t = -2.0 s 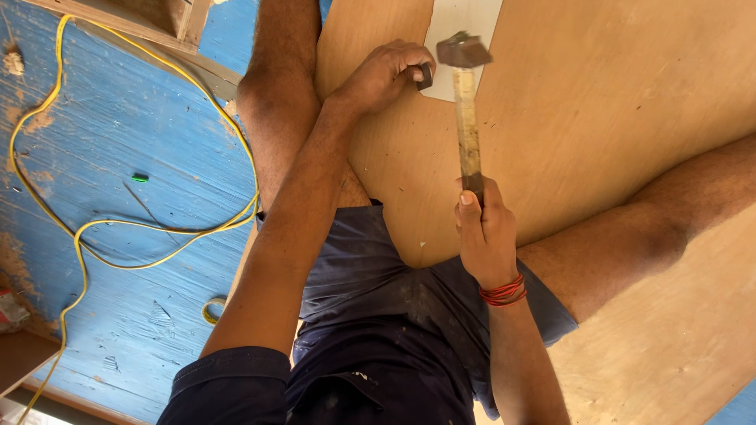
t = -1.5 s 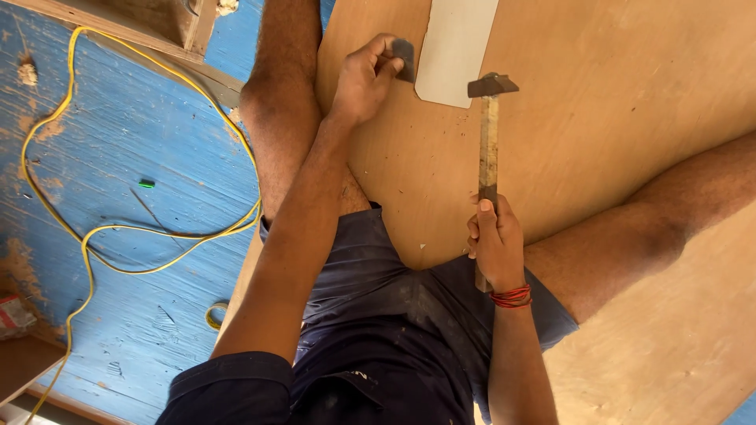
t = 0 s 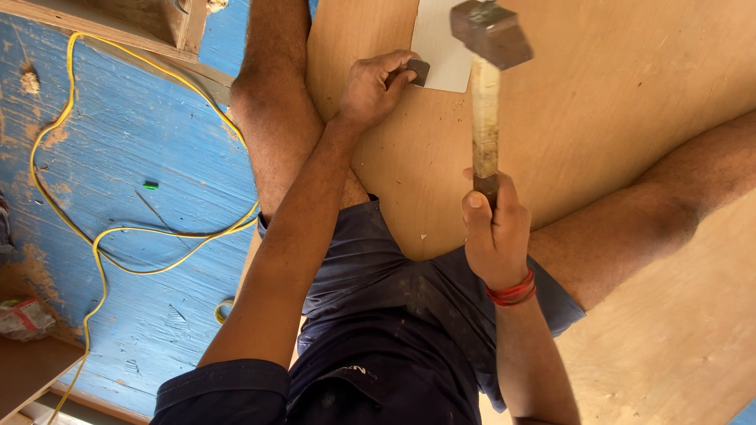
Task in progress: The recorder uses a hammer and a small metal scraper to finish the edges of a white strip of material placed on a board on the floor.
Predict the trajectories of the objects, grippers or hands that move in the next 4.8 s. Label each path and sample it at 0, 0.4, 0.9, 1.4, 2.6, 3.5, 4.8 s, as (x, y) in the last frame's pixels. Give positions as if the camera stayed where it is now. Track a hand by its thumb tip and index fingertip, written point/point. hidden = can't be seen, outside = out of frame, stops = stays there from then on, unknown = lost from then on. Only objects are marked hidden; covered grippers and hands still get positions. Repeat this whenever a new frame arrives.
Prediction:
wooden-handled hammer: (486, 136) (473, 130) (479, 164) (474, 165) (454, 136) (489, 163) (493, 160)
small metal scraper: (416, 72) (416, 75) (403, 58) (411, 67) (414, 74) (391, 47) (442, 70)
left hand: (412, 72)/(416, 57) (411, 75)/(416, 61) (399, 59)/(403, 44) (406, 66)/(413, 53) (406, 69)/(416, 64) (386, 51)/(381, 33) (443, 76)/(440, 59)
right hand: (476, 186)/(468, 175) (469, 172)/(464, 171) (474, 192)/(464, 195) (471, 192)/(460, 193) (458, 171)/(458, 171) (483, 187)/(469, 188) (483, 185)/(469, 182)

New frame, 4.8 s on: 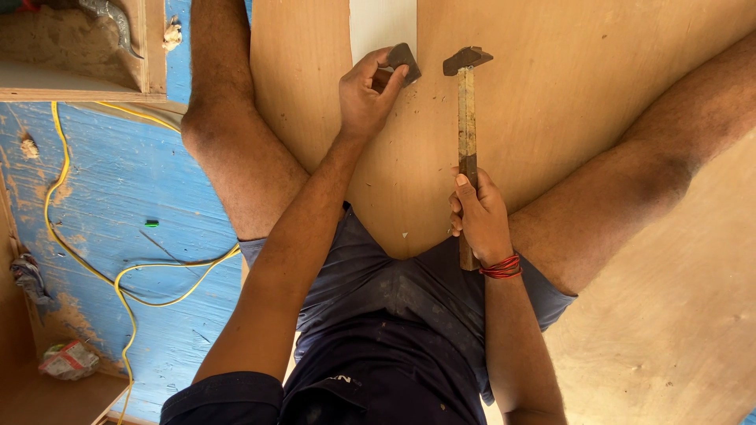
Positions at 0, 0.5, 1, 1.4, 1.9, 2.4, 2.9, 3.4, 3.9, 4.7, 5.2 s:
wooden-handled hammer: (468, 148) (470, 139) (457, 147) (485, 151) (478, 160) (467, 144) (445, 134) (478, 157) (475, 162) (455, 131) (460, 133)
small metal scraper: (404, 63) (414, 74) (411, 75) (404, 65) (411, 68) (406, 68) (397, 82) (389, 57) (400, 61) (395, 72) (394, 63)
left hand: (405, 68)/(400, 52) (415, 77)/(410, 75) (418, 79)/(413, 79) (409, 71)/(401, 73) (413, 72)/(407, 72) (411, 70)/(400, 77) (414, 78)/(398, 86) (393, 60)/(384, 65) (404, 63)/(393, 70) (407, 68)/(395, 75) (401, 67)/(387, 71)
right hand: (460, 175)/(449, 173) (461, 188)/(456, 175) (460, 183)/(471, 170) (477, 189)/(481, 182) (473, 195)/(470, 190) (465, 185)/(466, 176) (457, 183)/(468, 162) (472, 194)/(467, 185) (470, 199)/(463, 189) (459, 167)/(470, 152) (466, 180)/(473, 165)

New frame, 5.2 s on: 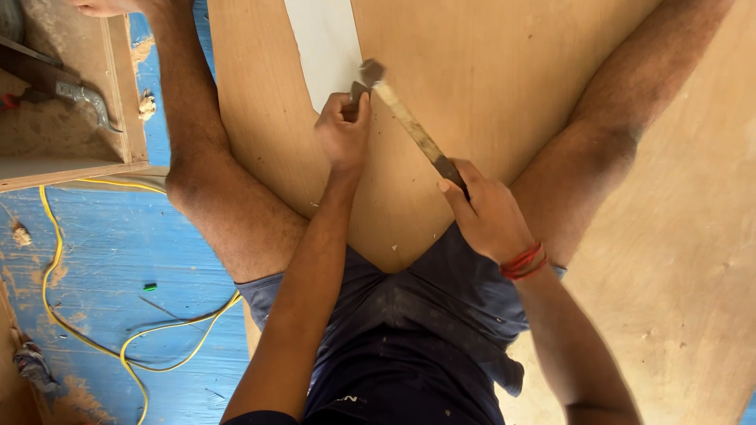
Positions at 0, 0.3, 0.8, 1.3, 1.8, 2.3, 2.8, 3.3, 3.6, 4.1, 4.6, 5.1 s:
wooden-handled hammer: (428, 145) (455, 174) (450, 181) (442, 163) (419, 153) (436, 139) (441, 170) (413, 137) (411, 142) (444, 154) (436, 151) (418, 140)
small metal scraper: (359, 94) (339, 89) (362, 94) (368, 96) (367, 98) (360, 93) (366, 92) (361, 88) (358, 102) (361, 88) (366, 90) (359, 98)
left hand: (366, 96)/(354, 103) (340, 88)/(335, 88) (364, 95)/(359, 86) (370, 98)/(364, 88) (372, 99)/(365, 88) (364, 96)/(362, 87) (368, 94)/(363, 84) (366, 92)/(359, 88) (366, 97)/(359, 85) (363, 92)/(359, 85) (368, 93)/(362, 83) (370, 96)/(364, 86)
right hand: (443, 186)/(448, 170) (459, 209)/(449, 201) (454, 213)/(443, 207) (447, 214)/(445, 194) (429, 190)/(433, 175) (442, 182)/(443, 173) (444, 203)/(442, 198) (427, 178)/(432, 157) (425, 177)/(434, 154) (451, 193)/(454, 178) (446, 191)/(449, 176) (432, 178)/(440, 160)

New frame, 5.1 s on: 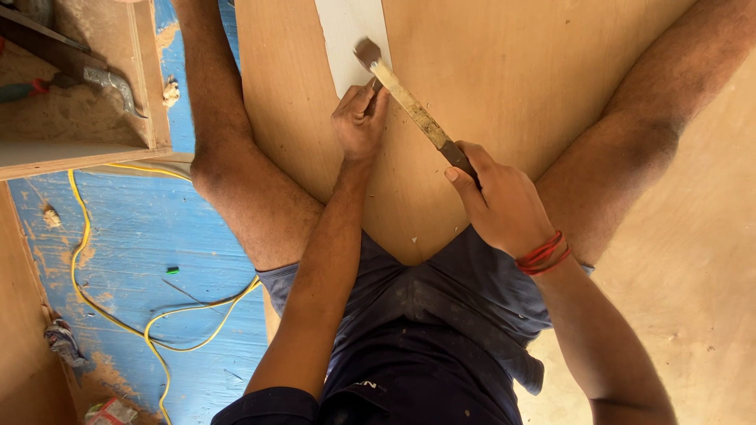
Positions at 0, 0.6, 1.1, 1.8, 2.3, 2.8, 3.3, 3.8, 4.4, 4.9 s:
wooden-handled hammer: (436, 132) (498, 158) (486, 161) (446, 136) (447, 144) (472, 175) (434, 215) (453, 166) (442, 142) (442, 142)
small metal scraper: (374, 90) (379, 83) (379, 81) (382, 96) (380, 96) (379, 109) (415, 235) (470, 178) (441, 116) (441, 116)
left hand: (385, 88)/(379, 77) (382, 84)/(379, 83) (383, 83)/(378, 90) (387, 84)/(377, 97) (384, 87)/(374, 95) (381, 104)/(379, 110) (433, 223)/(435, 220) (345, 148)/(344, 136) (327, 126)/(320, 111) (345, 143)/(344, 127)
right hand: (450, 171)/(458, 153) (503, 182)/(494, 190) (488, 186)/(488, 205) (451, 163)/(456, 145) (453, 169)/(459, 152) (469, 203)/(460, 193) (438, 233)/(445, 225) (463, 178)/(488, 143) (387, 114)/(387, 89) (391, 125)/(392, 102)

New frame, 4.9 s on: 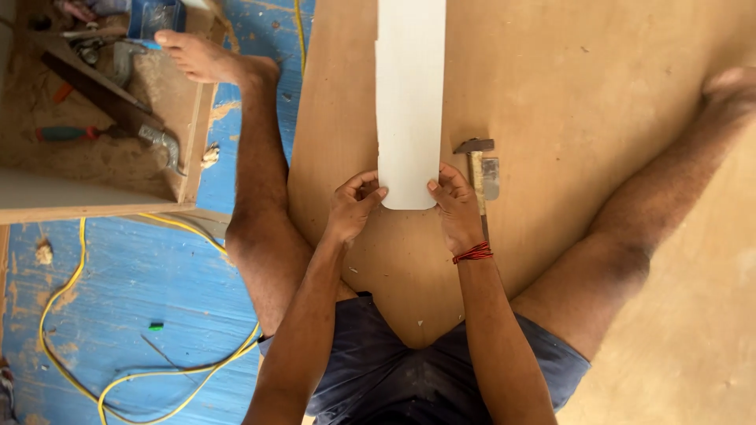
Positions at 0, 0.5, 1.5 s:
white laminate strip: (410, 104) (448, 87) outside
left hand: (388, 189)/(387, 177) (388, 194)/(393, 178) (213, 20)/(185, 21)
right hand: (430, 181)/(431, 164) (425, 205)/(428, 178) outside

